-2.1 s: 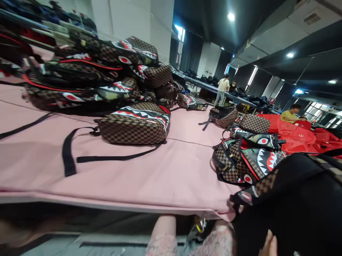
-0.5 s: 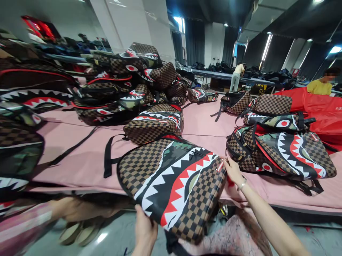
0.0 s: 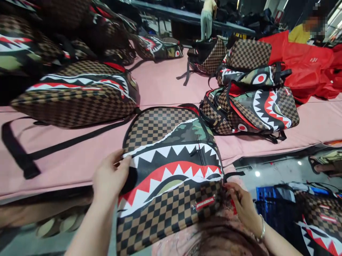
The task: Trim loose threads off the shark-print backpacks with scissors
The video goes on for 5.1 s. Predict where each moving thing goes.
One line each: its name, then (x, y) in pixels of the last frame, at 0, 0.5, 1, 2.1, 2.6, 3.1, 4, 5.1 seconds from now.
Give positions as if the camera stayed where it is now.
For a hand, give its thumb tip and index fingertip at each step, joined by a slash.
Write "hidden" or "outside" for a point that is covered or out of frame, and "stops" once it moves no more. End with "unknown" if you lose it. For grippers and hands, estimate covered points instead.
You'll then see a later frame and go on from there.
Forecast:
brown checkered shark-print backpack: (168, 174) (178, 165) (180, 167) (182, 167) (186, 164) (188, 161) (185, 163) (181, 167)
small black thread scissors with red ribbon: (227, 188) (233, 191) (227, 204) (231, 201) (247, 179) (247, 183) (247, 193) (229, 197)
left hand: (132, 157)/(132, 155) (207, 191)/(209, 194) (209, 190)/(210, 198) (210, 214)/(213, 199) (232, 176)/(234, 170) (238, 172)/(237, 175) (219, 162)/(215, 165) (213, 190)/(214, 195)
right hand: (232, 191)/(225, 188) (234, 196)/(231, 188) (231, 214)/(226, 205) (224, 207)/(226, 193) (244, 185)/(244, 178) unknown

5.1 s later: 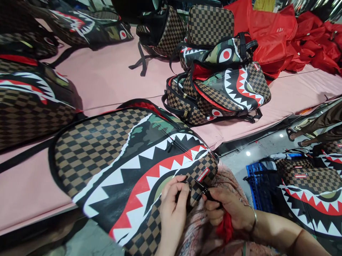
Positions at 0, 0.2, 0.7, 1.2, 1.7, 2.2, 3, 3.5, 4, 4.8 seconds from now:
brown checkered shark-print backpack: (136, 174) (133, 173) (133, 174) (134, 174) (130, 177) (126, 180) (129, 180) (131, 180) (131, 184) (131, 184)
small black thread scissors with red ribbon: (204, 189) (220, 167) (220, 161) (214, 165) (206, 174) (214, 158) (210, 160) (212, 158) (207, 164) (202, 171)
left hand: (185, 187)/(188, 191) (198, 203)/(198, 212) unknown
right hand: (211, 192)/(206, 201) (225, 172)/(221, 168) (222, 161)/(217, 161) (217, 162)/(213, 164) (210, 169)/(205, 173) (217, 158)/(215, 156) (212, 158)/(216, 158) (212, 161)/(214, 160) (205, 168)/(206, 168) (204, 170)/(205, 171)

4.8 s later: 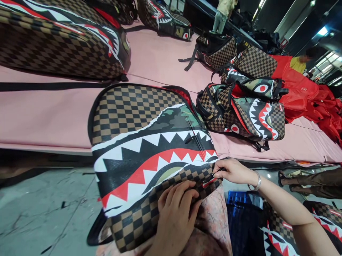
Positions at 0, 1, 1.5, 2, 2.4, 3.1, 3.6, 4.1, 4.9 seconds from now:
brown checkered shark-print backpack: (154, 158) hidden hidden (138, 146) (142, 136) (148, 132) (145, 134) (136, 133) (140, 131)
small black thread scissors with red ribbon: (213, 176) (218, 164) (226, 158) (190, 169) (201, 147) (193, 127) (203, 130) (198, 120) (191, 119)
right hand: (215, 176)/(216, 177) (216, 167)/(216, 168) (221, 157)/(217, 163) (190, 172)/(187, 165) (202, 151)/(201, 149) (197, 130)/(195, 130) (204, 131)/(203, 130) (198, 122)/(197, 122) (193, 121)/(192, 118)

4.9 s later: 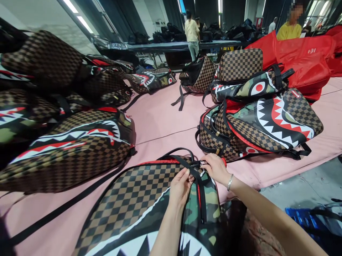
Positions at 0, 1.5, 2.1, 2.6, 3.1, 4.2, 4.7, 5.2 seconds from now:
brown checkered shark-print backpack: (150, 220) (147, 224) (148, 223) (165, 186) (162, 205) outside outside outside
small black thread scissors with red ribbon: (200, 164) (196, 166) (198, 162) (215, 170) (227, 174) (247, 232) (275, 231) outside
left hand: (191, 172)/(189, 170) (191, 174)/(190, 173) (191, 173)/(191, 170) (201, 157)/(197, 165) unknown
right hand: (202, 165)/(200, 163) (198, 167)/(196, 168) (198, 164)/(196, 164) (218, 173)/(217, 172) (228, 181)/(227, 175) (253, 230)/(250, 237) (271, 242)/(270, 223) outside/(271, 255)

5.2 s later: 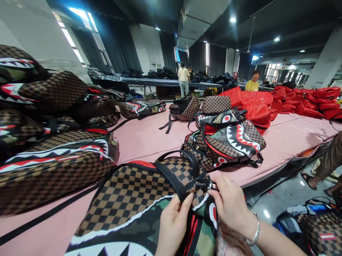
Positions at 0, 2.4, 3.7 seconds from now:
brown checkered shark-print backpack: (142, 220) outside (140, 217)
small black thread scissors with red ribbon: (206, 185) (198, 183) (199, 179)
left hand: (194, 194)/(194, 187) (187, 202)/(194, 198) (186, 206)/(187, 195)
right hand: (214, 189)/(209, 183) (194, 171)/(196, 175) (202, 178)/(203, 178)

